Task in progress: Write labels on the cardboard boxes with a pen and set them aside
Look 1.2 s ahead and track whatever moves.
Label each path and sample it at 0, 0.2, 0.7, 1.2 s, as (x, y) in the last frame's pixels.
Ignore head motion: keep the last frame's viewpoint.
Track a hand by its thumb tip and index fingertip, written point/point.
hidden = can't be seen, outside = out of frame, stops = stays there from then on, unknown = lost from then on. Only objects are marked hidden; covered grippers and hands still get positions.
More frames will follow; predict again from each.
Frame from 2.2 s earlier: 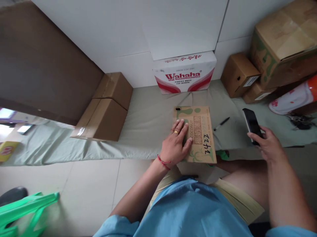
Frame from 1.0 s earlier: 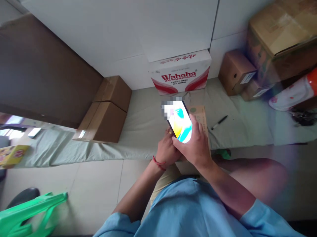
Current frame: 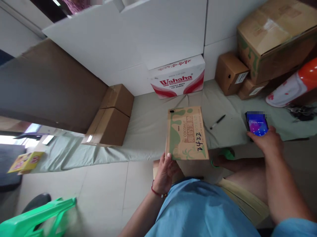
coconut carton marked 2422: (187, 134) (187, 133) (154, 125) (128, 99)
left hand: (169, 153)/(170, 151) (171, 153)/(169, 147) (137, 147)/(138, 144) (135, 111)/(114, 107)
right hand: (247, 131)/(266, 129) (247, 130)/(266, 127) (258, 135)/(268, 130) (261, 144)/(267, 138)

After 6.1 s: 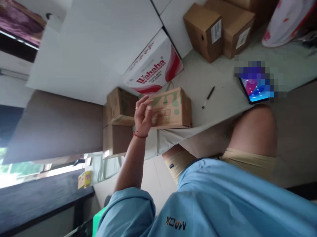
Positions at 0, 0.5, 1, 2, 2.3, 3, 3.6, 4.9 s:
coconut carton with torn corner hole: (169, 109) (166, 111) (161, 113) (169, 121) (171, 115) (165, 126) (160, 130) (178, 126)
left hand: (155, 108)/(157, 101) (137, 126)/(147, 128) (175, 155)/(158, 139) (153, 148)/(151, 144) (161, 148)/(149, 147) (134, 150)/(146, 142) (135, 148)/(144, 139) (151, 169)/(146, 147)

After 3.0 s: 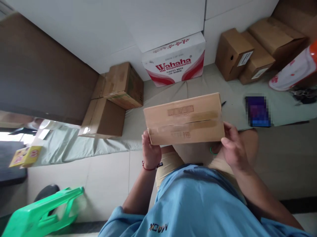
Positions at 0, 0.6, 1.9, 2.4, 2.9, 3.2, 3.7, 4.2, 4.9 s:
coconut carton with torn corner hole: (184, 120) (177, 122) (198, 124) (186, 129) (178, 125) (177, 128) (175, 125) (180, 120) (180, 118)
black and clear pen: (223, 104) (223, 104) (223, 104) (223, 104) (223, 104) (223, 104) (215, 105) (231, 38) (167, 76)
left hand: (142, 134)/(154, 130) (139, 133)/(149, 127) (160, 159)/(155, 135) (159, 131)/(163, 128) unknown
right hand: (221, 138)/(218, 122) (212, 150)/(212, 126) (231, 147)/(232, 129) (185, 179)/(181, 141) (177, 155)/(163, 142) (212, 116)/(205, 114) (220, 102)/(219, 106) (210, 69)/(211, 67) (150, 83)/(157, 91)

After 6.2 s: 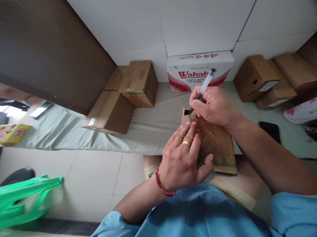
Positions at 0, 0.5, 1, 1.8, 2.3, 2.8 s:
black and clear pen: (203, 90) (210, 85) (204, 88) (208, 87) (208, 87) (254, 101)
right hand: (191, 104)/(196, 107) (193, 96)/(198, 102) (188, 100)/(193, 103) (194, 98)/(198, 102) (196, 99)/(198, 103) (239, 101)/(235, 98)

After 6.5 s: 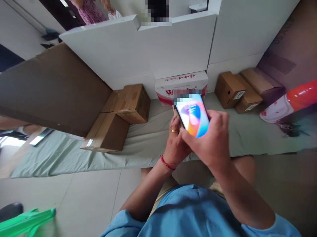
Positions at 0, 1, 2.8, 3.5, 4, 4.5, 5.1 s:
coconut carton with torn corner hole: hidden (195, 124) (124, 133) (128, 134) stops
black smartphone: (191, 115) (245, 130) (242, 131) stops
small brown box with white sticker: (230, 90) (230, 90) (230, 90) (228, 89) (210, 115) (195, 119) (190, 121)
right hand: (187, 127)/(207, 112) (226, 130)/(231, 125) (144, 139)/(144, 137) (228, 90)/(244, 86) (223, 100)/(222, 104) unknown

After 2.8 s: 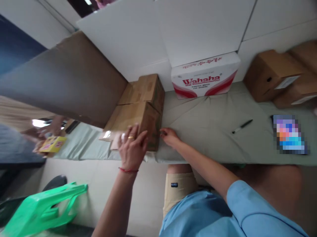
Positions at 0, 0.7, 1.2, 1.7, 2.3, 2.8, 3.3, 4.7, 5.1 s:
black and clear pen: (242, 126) (242, 126) (242, 126) (242, 126) (244, 120) (250, 121) hidden hidden hidden
small brown box with white sticker: (270, 75) (269, 75) (239, 110) (218, 115) (211, 118) (211, 117) (220, 112) (206, 116) (214, 118)
left hand: (149, 139)/(150, 133) (174, 151)/(176, 145) (180, 128)/(183, 130) (206, 108)/(198, 107) (197, 112)/(193, 112) (199, 113)/(191, 103) (202, 116)/(205, 110) (187, 107)/(195, 111) (201, 121)/(196, 105)
right hand: (159, 134)/(159, 132) (270, 77)/(297, 69) (264, 90)/(260, 95) unknown

